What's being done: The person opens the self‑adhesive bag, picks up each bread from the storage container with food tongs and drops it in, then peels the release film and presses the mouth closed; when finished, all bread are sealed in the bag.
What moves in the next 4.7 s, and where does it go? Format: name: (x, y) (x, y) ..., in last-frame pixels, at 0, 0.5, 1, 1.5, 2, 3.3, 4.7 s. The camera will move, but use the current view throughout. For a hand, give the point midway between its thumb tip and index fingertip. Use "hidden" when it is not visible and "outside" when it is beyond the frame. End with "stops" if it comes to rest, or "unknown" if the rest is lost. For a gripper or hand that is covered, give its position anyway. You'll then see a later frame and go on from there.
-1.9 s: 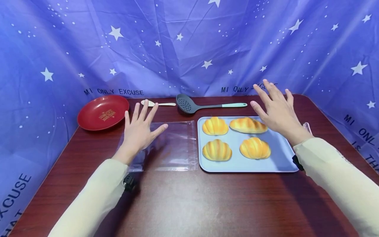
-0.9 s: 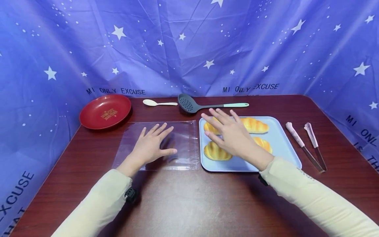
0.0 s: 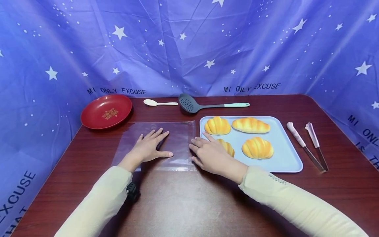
left hand: (172, 143) (170, 144) (175, 148) (175, 148) (170, 140) (167, 137) (163, 129)

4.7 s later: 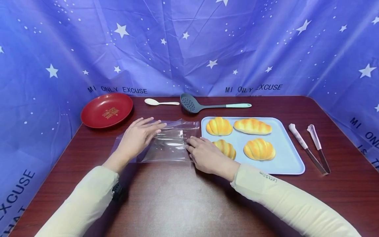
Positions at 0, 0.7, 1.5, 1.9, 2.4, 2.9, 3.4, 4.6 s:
left hand: (165, 129) (161, 121) (159, 122) (160, 126) stops
right hand: (190, 151) (189, 149) (189, 149) (189, 148) (192, 146) (203, 141) (230, 133) (308, 125)

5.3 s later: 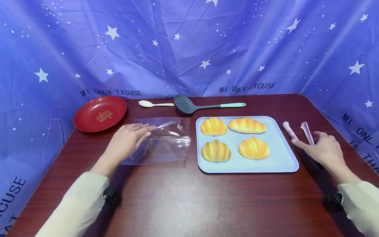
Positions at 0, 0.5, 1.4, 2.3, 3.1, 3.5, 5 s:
pink-tipped food tongs: (305, 144) (306, 144) (309, 136) (308, 125) (283, 141) (281, 141) (276, 134)
golden croissant bread: (254, 149) (254, 149) (254, 149) (254, 149) (254, 149) (254, 149) (251, 139)
right hand: (312, 138) (310, 143) (313, 136) (315, 128) (289, 144) (286, 145) (284, 137)

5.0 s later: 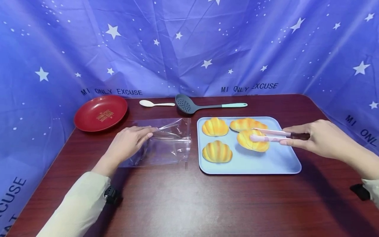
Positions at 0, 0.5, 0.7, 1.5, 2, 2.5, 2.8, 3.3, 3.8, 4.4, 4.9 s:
pink-tipped food tongs: (280, 136) (251, 127) (238, 127) (197, 129) (187, 130) (183, 133) (183, 136) (186, 135) (188, 137) (188, 139) (182, 138)
golden croissant bread: (253, 140) (226, 131) (214, 132) (178, 135) (169, 137) (165, 141) (165, 145) (167, 146) (167, 146) (166, 146) (158, 144)
right hand: (287, 139) (257, 128) (243, 128) (200, 131) (189, 130) (186, 134) (184, 136) (187, 136) (191, 138) (190, 140) (184, 138)

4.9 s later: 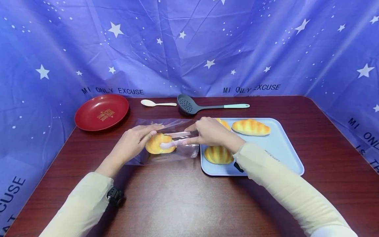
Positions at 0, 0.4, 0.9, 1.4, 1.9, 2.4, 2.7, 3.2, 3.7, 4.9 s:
pink-tipped food tongs: (184, 138) (179, 138) (171, 141) (174, 139) (190, 132) (206, 127) (217, 127) (244, 127) (249, 142) (252, 153)
golden croissant bread: (160, 144) (156, 144) (149, 148) (151, 146) stops
right hand: (186, 139) (180, 139) (171, 141) (174, 141) (190, 132) (210, 128) (223, 128) (247, 128) (253, 144) (251, 157)

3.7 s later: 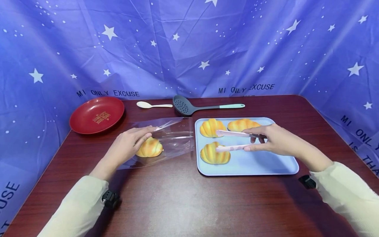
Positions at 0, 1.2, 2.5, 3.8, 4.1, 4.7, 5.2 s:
pink-tipped food tongs: (244, 141) (247, 152) (245, 150) (203, 129) (196, 129) (190, 129) (189, 132)
golden croissant bread: (215, 153) (215, 153) (214, 149) (175, 130) (169, 129) (164, 129) (163, 132)
right hand: (248, 143) (246, 157) (245, 154) (204, 131) (196, 130) (189, 131) (189, 134)

